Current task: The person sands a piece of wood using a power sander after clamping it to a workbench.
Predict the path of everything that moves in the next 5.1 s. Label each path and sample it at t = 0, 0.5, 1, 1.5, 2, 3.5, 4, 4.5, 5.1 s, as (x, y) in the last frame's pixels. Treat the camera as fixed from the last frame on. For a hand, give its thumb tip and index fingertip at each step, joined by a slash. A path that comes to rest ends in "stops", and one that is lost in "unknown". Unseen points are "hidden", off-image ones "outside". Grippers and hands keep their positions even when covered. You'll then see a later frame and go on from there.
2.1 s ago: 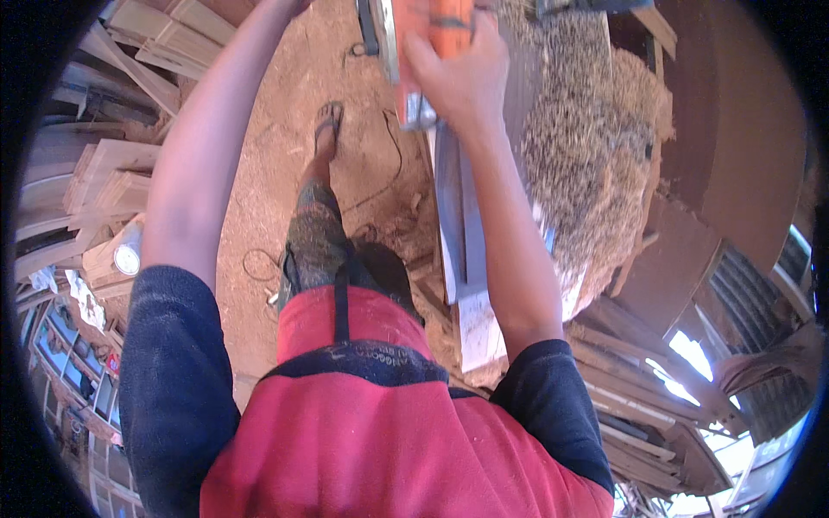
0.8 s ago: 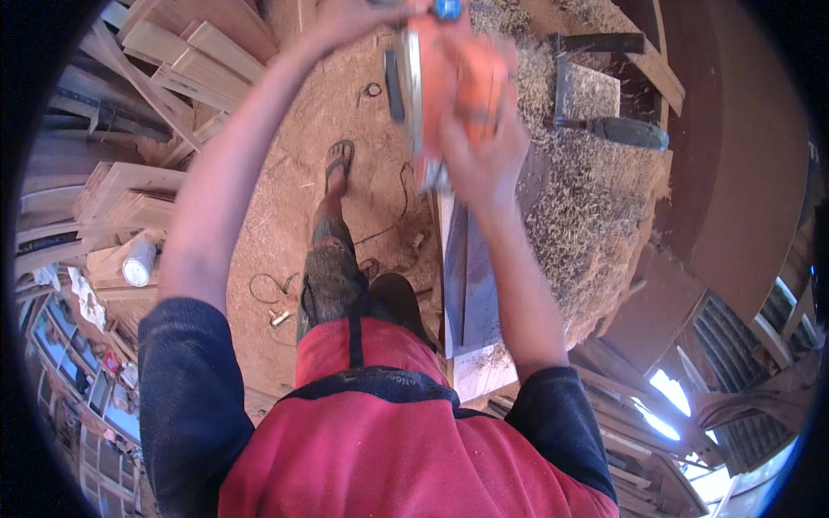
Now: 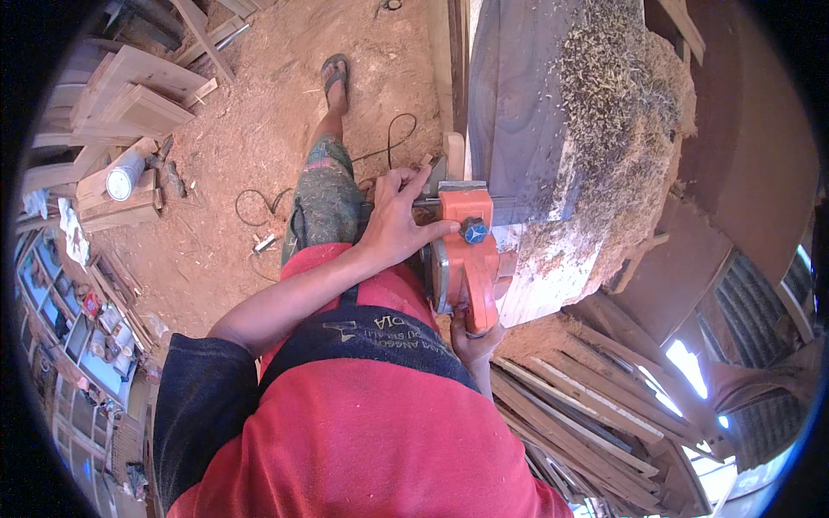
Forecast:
orange electric planer/sander: (466, 259) (487, 48) outside (469, 249) (486, 160) outside (493, 16) (472, 261) (489, 20)
left hand: (452, 228)/(427, 167) (454, 7)/outside unknown
right hand: (456, 314)/(470, 304) (475, 118)/(492, 102) outside (455, 303)/(471, 295) (474, 216)/(490, 203) outside (498, 27)/(513, 27) (466, 313)/(477, 297) (488, 91)/(498, 76)

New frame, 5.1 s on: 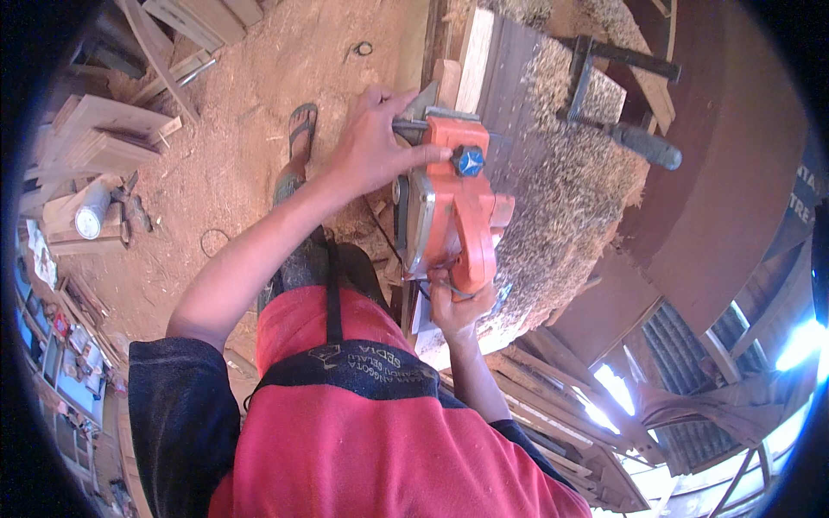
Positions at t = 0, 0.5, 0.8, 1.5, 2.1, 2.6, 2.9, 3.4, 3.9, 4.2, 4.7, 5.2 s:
orange electric planer/sander: (456, 205) (491, 44) (440, 280) (426, 303) (471, 128) (488, 113) (425, 320) (427, 295) (468, 132) (488, 46) (450, 181) (436, 237)
left hand: (440, 155)/(415, 93) outside (417, 239)/(404, 184) (410, 283)/(393, 226) (447, 72)/(430, 18) (475, 1)/outside (407, 293)/(389, 245) (413, 270)/(395, 213) (443, 81)/(421, 28) outside (422, 127)/(400, 71) (424, 205)/(405, 140)
right hand: (443, 273)/(453, 257) (487, 76)/(505, 65) (425, 328)/(438, 317) (404, 350)/(420, 346) (445, 198)/(469, 182) (491, 135)/(504, 125) (413, 358)/(424, 350) (411, 343)/(424, 338) (439, 211)/(462, 194) (470, 98)/(498, 87) (436, 253)/(464, 231) (423, 302)/(435, 294)

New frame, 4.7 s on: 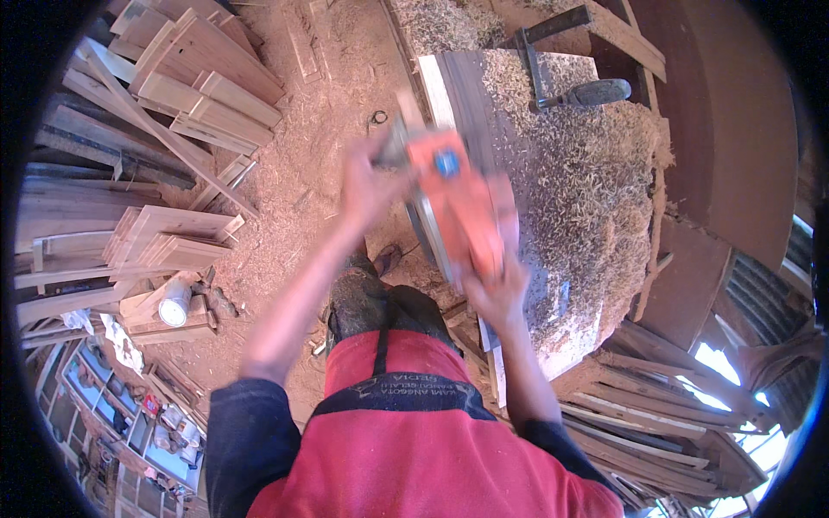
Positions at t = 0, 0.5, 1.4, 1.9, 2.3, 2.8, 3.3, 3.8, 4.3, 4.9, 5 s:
orange electric planer/sander: (459, 201) (471, 255) (420, 118) (536, 383) (564, 372) stops
metal F-clamp with blue-grey handle: (541, 71) (541, 71) (541, 71) (541, 71) (541, 71) (541, 71) (541, 71) (568, 44) (547, 35) (549, 54) (544, 46)
left hand: (421, 167)/(390, 130) (449, 229)/(417, 182) (292, 69)/(298, 32) (421, 293)/(423, 286) (445, 326)/(441, 312) (455, 291)/(446, 280) (468, 94)/(456, 111) (524, 13)/outside (536, 33)/(533, 33) (533, 49)/(521, 43) (532, 37)/(521, 32)
right hand: (467, 264)/(482, 237) (477, 313)/(487, 304) (439, 215)/(447, 165) (529, 397)/(533, 391) (560, 374)/(566, 369) (572, 408)/(582, 411) (599, 148)/(622, 151) (571, 49)/(567, 61) (579, 42)/(582, 50) (569, 87)/(594, 91) (566, 75)/(591, 72)

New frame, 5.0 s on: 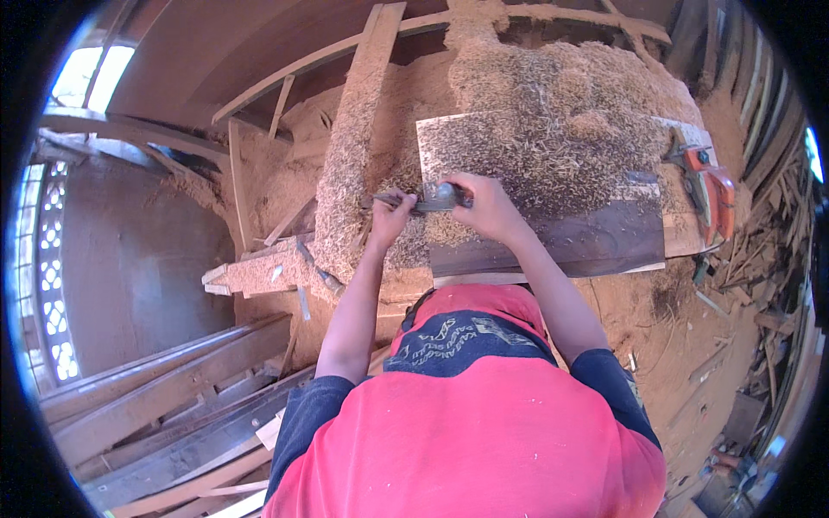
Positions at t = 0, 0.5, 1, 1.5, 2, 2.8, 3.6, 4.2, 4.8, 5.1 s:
dark wooden board with pale edges: (551, 233) (551, 233) (545, 232) (553, 200) (554, 180) (533, 257) (468, 285) (476, 192) stops
metal F-clamp with blue-grey handle: (421, 201) (308, 259) (334, 246) (343, 238) stops
left hand: (411, 198)/(408, 206) (282, 271)/(285, 279) (331, 262)/(334, 263) (336, 253)/(338, 257) (389, 196)/(412, 192) (378, 373)/(378, 358) (462, 389)/(464, 397) (478, 279)/(468, 281) (443, 281)/(433, 276) (448, 277)/(431, 275)
right hand: (449, 212)/(442, 183) (572, 226)/(576, 216) (605, 262)/(607, 269) (631, 191)/(628, 196) (633, 163)/(614, 184) (600, 267)/(587, 268) (529, 280)/(535, 282) (568, 250)/(565, 245) (541, 267)/(536, 241) (541, 263)/(540, 234)

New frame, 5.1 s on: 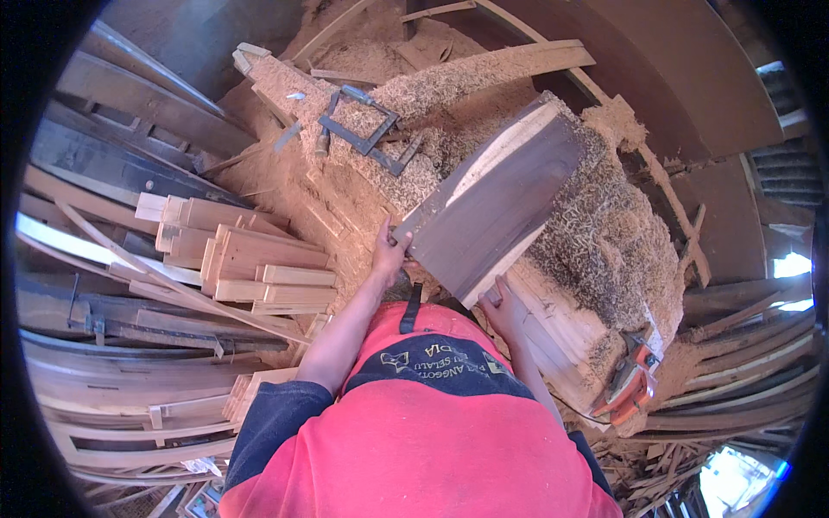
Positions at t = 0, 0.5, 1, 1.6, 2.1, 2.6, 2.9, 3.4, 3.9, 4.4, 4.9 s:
metal F-clamp with blue-grey handle: (372, 127) (372, 127) (383, 132) (439, 133) (459, 147) (461, 139) (469, 138) (492, 150) (494, 144) (499, 148) (499, 156)
left hand: (409, 233)/(397, 219) (409, 235)/(406, 228) (358, 128)/(361, 135) (434, 118)/(427, 123) (457, 136)/(455, 136) (460, 125)/(457, 128) (463, 127)/(458, 129) (492, 139)/(476, 132) (496, 131)/(478, 132) (502, 133)/(483, 131) (506, 142)/(489, 136)
right hand: (480, 297)/(498, 279) (473, 292)/(508, 286) (475, 265)/(489, 260) (460, 146)/(474, 140) (476, 160)/(482, 144) (484, 154)/(490, 137) (492, 149)/(502, 136) (509, 165)/(527, 159) (503, 153)/(532, 149) (517, 158)/(540, 170) (501, 168)/(527, 163)

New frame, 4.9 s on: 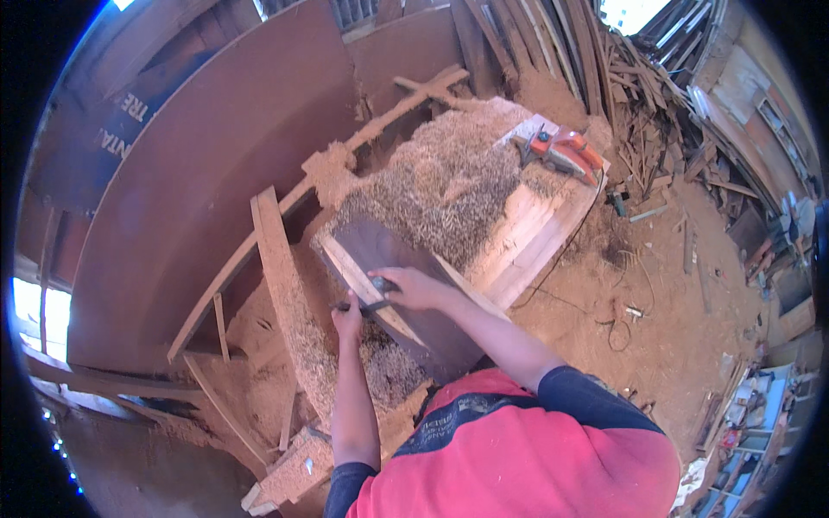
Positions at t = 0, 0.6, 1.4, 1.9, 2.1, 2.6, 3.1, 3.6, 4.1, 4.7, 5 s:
orange electric planer/sander: (566, 153) (566, 153) (566, 153) (566, 153) (566, 153) (566, 153) (566, 153) (551, 142) (551, 146) (570, 174) (585, 277)
left hand: (353, 289)/(347, 301) (347, 290)/(347, 305) (379, 260)/(378, 273) (381, 274)/(377, 281) (354, 271)/(359, 285) (358, 269)/(365, 281) (360, 268)/(356, 282) (340, 284)/(337, 302) (341, 308)/(343, 314) (548, 247)/(529, 241) (595, 279)/(585, 252)
right hand: (383, 301)/(376, 278) (378, 293)/(375, 269) (494, 297)/(503, 296) (487, 326)/(493, 330) (496, 328)/(500, 328) (552, 279)/(551, 283) (558, 238)/(558, 239) (563, 152)/(566, 137) (560, 157)/(556, 152) (582, 162)/(576, 181) (591, 263)/(583, 281)

